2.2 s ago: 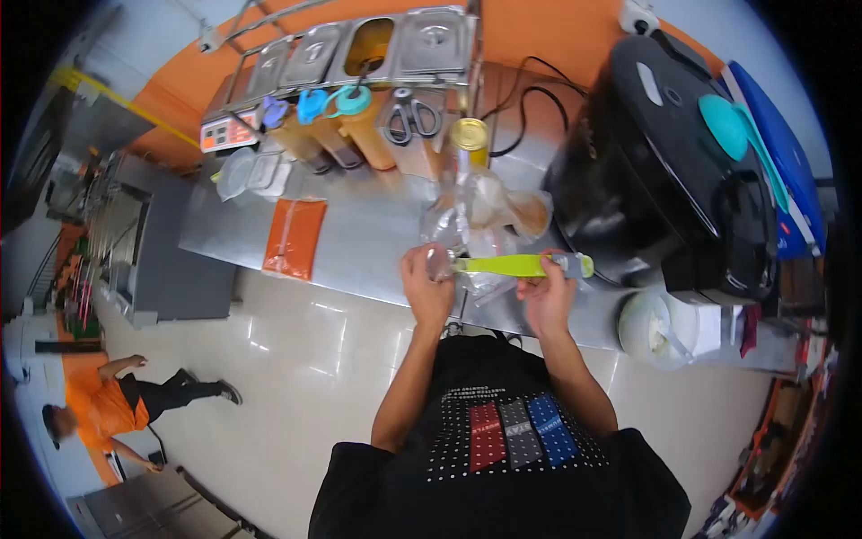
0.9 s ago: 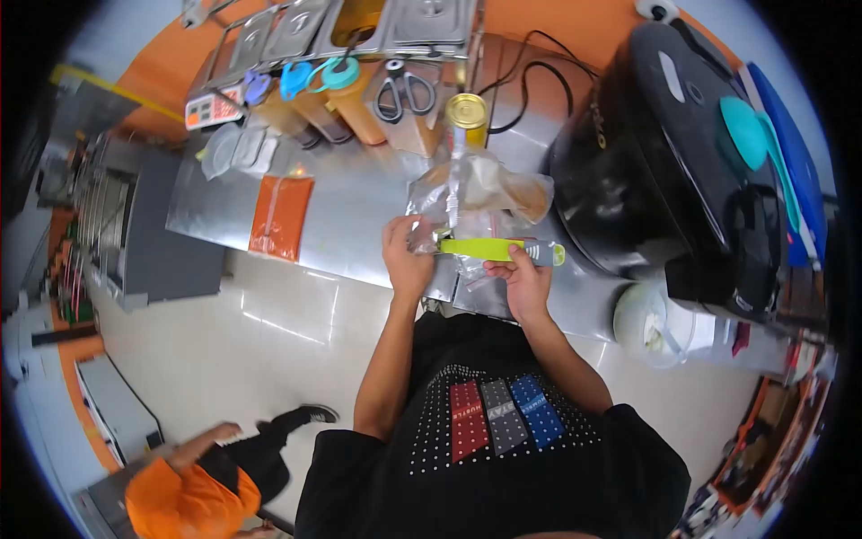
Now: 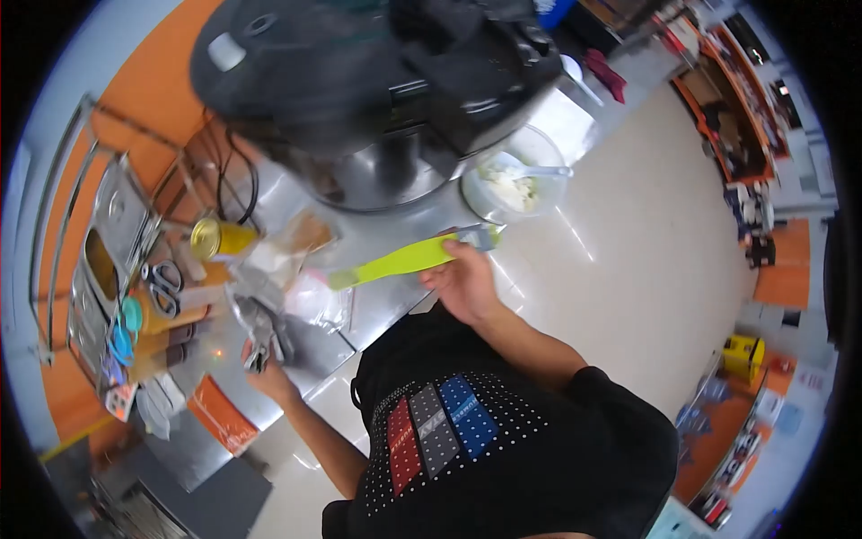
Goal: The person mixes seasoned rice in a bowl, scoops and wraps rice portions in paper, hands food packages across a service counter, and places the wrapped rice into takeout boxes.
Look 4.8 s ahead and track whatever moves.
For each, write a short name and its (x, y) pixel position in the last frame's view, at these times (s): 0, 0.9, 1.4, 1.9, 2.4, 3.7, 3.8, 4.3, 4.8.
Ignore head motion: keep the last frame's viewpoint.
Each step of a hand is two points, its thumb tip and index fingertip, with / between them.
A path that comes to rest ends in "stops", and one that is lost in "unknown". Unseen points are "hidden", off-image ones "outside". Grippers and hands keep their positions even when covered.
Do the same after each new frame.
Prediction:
green measuring spoon: (415, 257) (579, 206) (573, 207) (323, 338) (208, 390) hidden hidden hidden hidden
silver foil pouch: (259, 323) (243, 324) (234, 330) (217, 353) (207, 332) (215, 314) stops
translucent plastic bowl of rice: (513, 177) (513, 177) (513, 177) (513, 177) (513, 177) (516, 175) (512, 179) (516, 195) (521, 209)
translucent white rice paddle: (528, 171) (528, 171) (528, 171) (528, 171) (528, 171) (545, 154) (541, 156) (525, 167) (547, 199)
left hand: (268, 339)/(254, 334) (254, 341)/(248, 336) (248, 344)/(242, 341) (245, 348)/(230, 339) (241, 351)/(227, 340) (477, 183)/(470, 174) (483, 172)/(476, 164) (476, 158)/(482, 159) (489, 150)/(499, 154)
right hand: (453, 240)/(438, 234) (593, 206)/(594, 200) (593, 215)/(592, 207) (355, 354)/(352, 327) (218, 390)/(195, 387) (578, 151)/(569, 152) (565, 175)/(558, 176) (557, 176)/(551, 175) (577, 191)/(574, 190)

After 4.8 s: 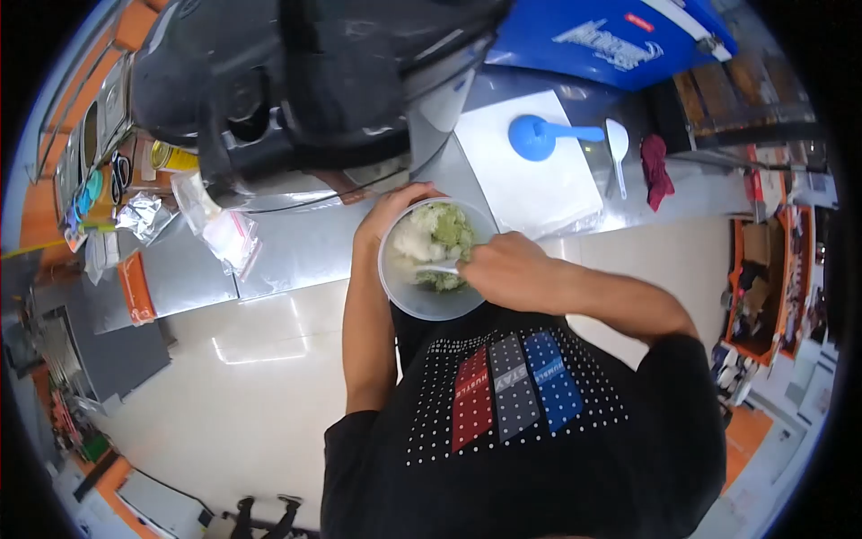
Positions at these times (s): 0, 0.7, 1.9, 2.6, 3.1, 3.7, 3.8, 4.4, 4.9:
translucent plastic bowl of rice: (436, 257) (436, 257) (446, 244) (448, 244) (449, 247) (440, 246) stops
translucent white rice paddle: (442, 268) (429, 258) (452, 281) (457, 257) (449, 218) (463, 274) (445, 262) (430, 271) (454, 263)
right hand: (486, 278)/(488, 274) (469, 262)/(464, 254) (492, 290)/(498, 291) (502, 266)/(501, 266) (496, 245)/(474, 218) (501, 280)/(508, 281) (485, 269)/(492, 268) (484, 271)/(480, 269) (502, 278)/(502, 280)

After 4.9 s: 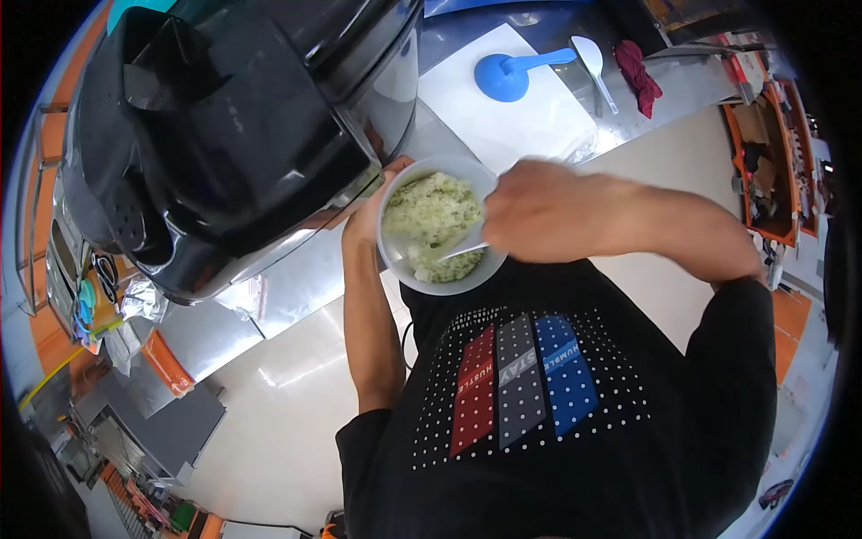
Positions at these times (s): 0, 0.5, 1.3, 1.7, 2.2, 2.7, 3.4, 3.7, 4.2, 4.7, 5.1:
translucent plastic bowl of rice: (443, 225) (446, 229) (442, 231) (442, 235) (442, 233) (437, 243) (435, 240) (435, 246) (434, 243) stops
translucent white rice paddle: (465, 244) (435, 232) (479, 256) (422, 225) (428, 196) (439, 261) (457, 254) (429, 271) (444, 255) (424, 276) (447, 241)
right hand: (521, 245)/(521, 246) (475, 243)/(475, 234) (522, 245)/(516, 238) (471, 223)/(471, 219) (471, 224)/(471, 220) (489, 235)/(485, 230) (517, 261)/(517, 256) (477, 256)/(479, 253) (490, 246)/(493, 241) (486, 254)/(481, 253) (493, 237)/(493, 236)

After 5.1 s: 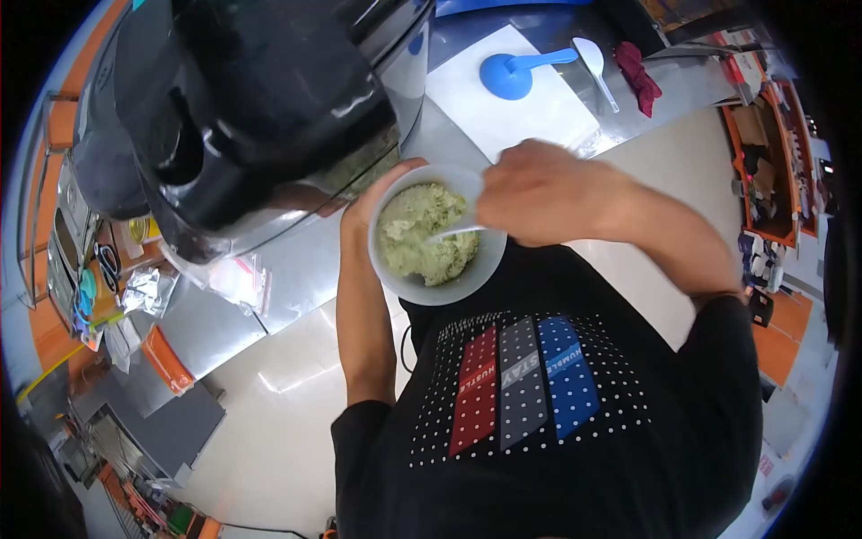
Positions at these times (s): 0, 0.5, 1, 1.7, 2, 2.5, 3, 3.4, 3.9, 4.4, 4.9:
translucent plastic bowl of rice: (438, 233) (435, 233) (436, 232) (432, 236) (433, 234) (435, 223) (423, 206) stops
translucent white rice paddle: (455, 229) (418, 243) (424, 198) (425, 194) (471, 267) (424, 222) (452, 201) stops
blue rice mold scoop: (517, 71) (517, 71) (517, 71) (517, 71) (517, 71) (517, 71) (517, 71) (517, 71) (549, 61) (572, 48) (583, 47)
solid white rice paddle: (594, 67) (594, 67) (594, 67) (594, 67) (594, 67) (594, 67) (594, 67) (594, 67) (594, 67) (617, 71) (616, 70)
left hand: (411, 166)/(427, 168) (410, 162)/(427, 165) (408, 161)/(424, 163) (411, 170)/(428, 168) (421, 177)/(437, 168) (410, 155)/(431, 160) (373, 223)/(363, 214) (582, 154)/(579, 142) (568, 151)/(576, 137) (574, 150)/(574, 143) (572, 149)/(574, 144)
right hand: (501, 223)/(501, 223) (466, 248)/(461, 242) (483, 225)/(454, 207) (481, 219)/(472, 207) (514, 250)/(513, 249) (464, 234)/(458, 225) (542, 73)/(531, 61) (584, 99)/(577, 84) (586, 88)/(584, 78) (606, 79)/(605, 65) (616, 74)/(619, 56)

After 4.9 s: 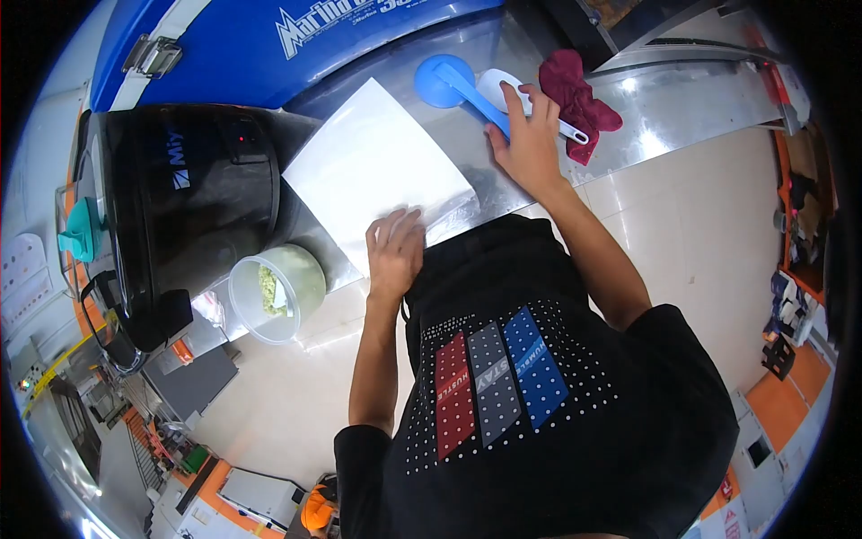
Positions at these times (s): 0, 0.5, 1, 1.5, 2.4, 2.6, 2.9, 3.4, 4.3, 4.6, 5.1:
white wrapping paper sheet: (379, 171) (369, 195) (334, 242) (370, 186) (365, 168) stops
left hand: (421, 233)/(420, 228) (384, 296)/(373, 290) (207, 198)/(199, 192) (400, 260)/(401, 255) (420, 238)/(424, 224) (420, 235)/(422, 223) (420, 238)/(419, 226) (421, 229)/(417, 222) (421, 232)/(418, 225) stops
right hand: (495, 122)/(500, 92) (467, 197)/(460, 171) (386, 195)/(390, 168) (418, 144)/(408, 139) (450, 202)/(447, 199) (446, 199)/(444, 195) (445, 202)/(441, 197) (446, 200)/(441, 193) (452, 199)/(447, 192) (453, 200)/(448, 193) (448, 218)/(442, 199)

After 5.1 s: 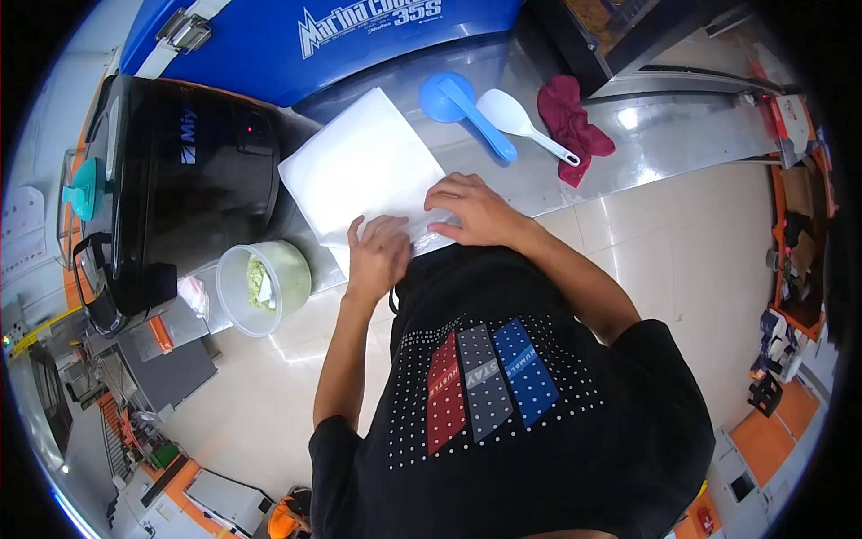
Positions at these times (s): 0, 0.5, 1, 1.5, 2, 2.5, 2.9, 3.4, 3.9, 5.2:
translucent white rice paddle: (265, 291) (265, 291) (265, 291) (265, 291) (265, 291) (265, 291) (265, 291) (272, 292) (279, 293) (228, 316)
blue rice mold scoop: (459, 106) (459, 106) (459, 106) (459, 106) (459, 106) (459, 106) (460, 86) (244, 317) (259, 245) (274, 302)
white wrapping paper sheet: (364, 172) (368, 203) (309, 167) (349, 178) (352, 180) (353, 183) (322, 196) stops
left hand: (408, 244)/(408, 236) (411, 306)/(403, 295) (217, 189)/(202, 184) (342, 249)/(327, 232) (319, 234)/(300, 221) (328, 237)/(324, 246) (320, 285)/(302, 280) (226, 358)/(231, 322) (257, 304)/(256, 287) (217, 309)/(223, 301)
right hand: (437, 226)/(433, 207) (461, 277)/(448, 273) (337, 99)/(291, 77) (430, 206)/(415, 198) (423, 199)/(409, 191) (435, 204)/(417, 196) (467, 111)/(452, 72) (242, 346)/(214, 313) (232, 280)/(222, 252) (262, 313)/(269, 311)

